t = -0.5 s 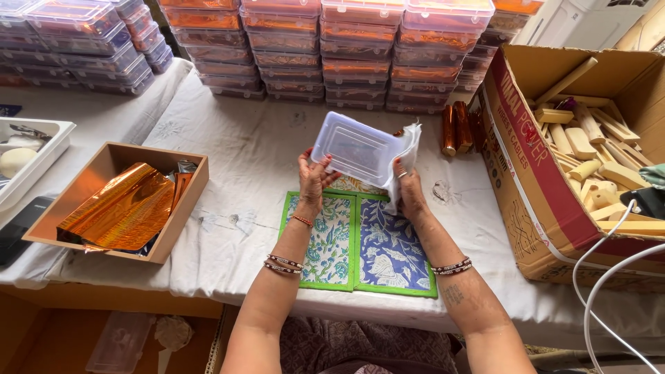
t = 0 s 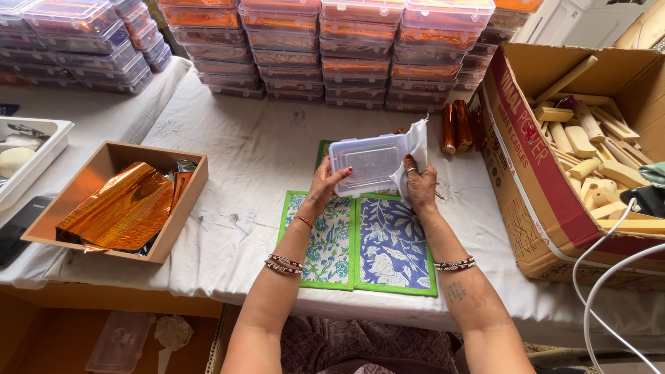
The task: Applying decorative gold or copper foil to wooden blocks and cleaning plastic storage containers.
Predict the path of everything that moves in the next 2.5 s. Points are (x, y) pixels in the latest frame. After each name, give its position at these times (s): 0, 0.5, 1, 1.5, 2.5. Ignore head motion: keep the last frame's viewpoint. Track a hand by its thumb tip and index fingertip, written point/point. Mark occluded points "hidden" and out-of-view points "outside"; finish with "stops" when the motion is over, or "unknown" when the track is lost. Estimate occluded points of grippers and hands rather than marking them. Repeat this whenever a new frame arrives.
clear plastic container: (370, 164) (383, 168) (360, 153) (352, 159) (378, 163)
white cloth: (415, 152) (350, 170) (415, 150) (426, 178) (426, 178)
left hand: (351, 171)/(345, 154) (361, 181)/(360, 171) (344, 164)/(335, 151) (324, 151)/(318, 143) (349, 183)/(339, 136)
right hand: (407, 156)/(403, 155) (354, 184)/(355, 159) (418, 162)/(431, 146) (375, 170)/(378, 153) (422, 149)/(406, 147)

